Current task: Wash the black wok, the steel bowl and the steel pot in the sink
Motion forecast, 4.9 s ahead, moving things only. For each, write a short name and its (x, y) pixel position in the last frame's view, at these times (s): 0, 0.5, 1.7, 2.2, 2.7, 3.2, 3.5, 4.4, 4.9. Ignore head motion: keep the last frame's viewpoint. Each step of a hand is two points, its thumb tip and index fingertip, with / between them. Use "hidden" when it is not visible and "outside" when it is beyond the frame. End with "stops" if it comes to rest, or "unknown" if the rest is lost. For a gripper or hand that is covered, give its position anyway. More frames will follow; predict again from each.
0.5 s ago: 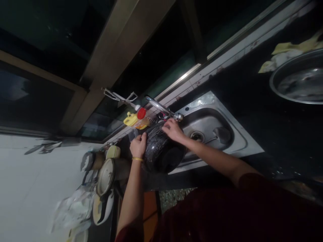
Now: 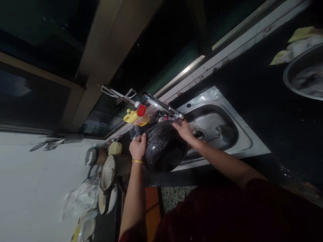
left hand: (144, 134)/(145, 140) (145, 135)/(146, 140) (147, 136)/(147, 143) (148, 137)/(148, 145) (149, 138)/(149, 145) (149, 139)/(149, 147) (148, 138)/(149, 146) (143, 132)/(143, 141) (141, 129)/(141, 138)

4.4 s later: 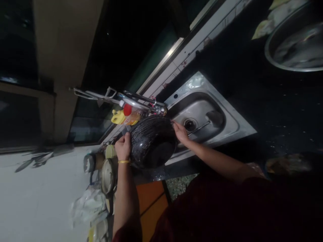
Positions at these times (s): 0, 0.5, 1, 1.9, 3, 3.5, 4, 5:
black wok: (153, 142) (151, 141) (151, 141) (153, 147) (152, 148) (150, 150) (150, 149) (146, 156)
left hand: (128, 133)/(130, 142) (126, 131)/(128, 140) (128, 133)/(132, 140) (132, 136)/(136, 142) (130, 135)/(136, 139) (126, 136)/(135, 138) (125, 135)/(134, 135) (130, 140)/(138, 141)
right hand: (171, 126)/(168, 124) (170, 124)/(167, 121) (165, 125)/(161, 123) (154, 126)/(156, 131) (153, 125)/(155, 128) (141, 132)/(145, 131) (139, 133)/(143, 132) (135, 143)/(138, 139)

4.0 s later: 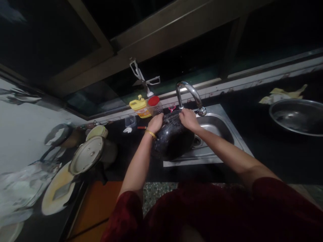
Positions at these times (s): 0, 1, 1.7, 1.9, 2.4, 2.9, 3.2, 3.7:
black wok: (174, 136) (168, 141) (167, 141) (166, 142) (167, 139) stops
left hand: (160, 113)/(164, 119) (164, 119)/(167, 124) (162, 119)/(167, 123) stops
right hand: (174, 117)/(175, 119) (171, 122)/(170, 122) (176, 131)/(169, 124) (172, 131)/(163, 127) (177, 126)/(168, 122) (177, 127)/(170, 120) (179, 126)/(173, 120) (169, 132)/(164, 127)

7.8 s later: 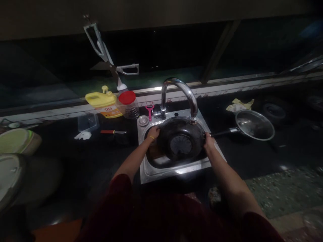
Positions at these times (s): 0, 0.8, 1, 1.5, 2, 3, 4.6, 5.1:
black wok: (181, 141) (177, 138) (177, 138) (181, 140) (177, 139) (171, 138) (179, 139) (179, 140)
left hand: (160, 128)/(161, 128) (189, 130)/(191, 126) (196, 134)/(197, 128) (180, 134)/(177, 126) (188, 126)/(188, 122) unknown
right hand: (206, 133)/(206, 134) (204, 136)/(202, 133) (201, 136)/(200, 132) (182, 129)/(181, 123) (184, 131)/(182, 123) (186, 138)/(192, 132) unknown

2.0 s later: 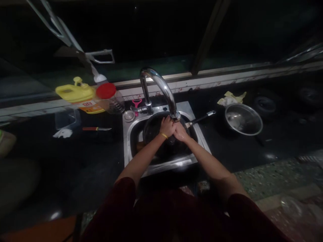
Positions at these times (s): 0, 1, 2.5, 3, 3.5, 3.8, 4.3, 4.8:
right hand: (171, 127)/(170, 119) (174, 134)/(181, 127) unknown

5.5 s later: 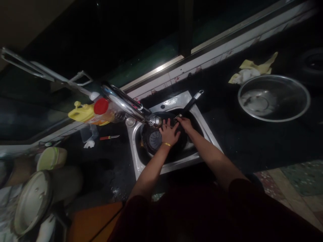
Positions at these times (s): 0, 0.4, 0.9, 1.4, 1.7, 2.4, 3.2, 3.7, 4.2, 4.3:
right hand: (177, 119)/(177, 120) (176, 117)/(178, 119) (178, 117)/(180, 119) (176, 114)/(176, 113) (174, 114)/(175, 115) (174, 113)/(175, 113) (178, 115)/(177, 117) stops

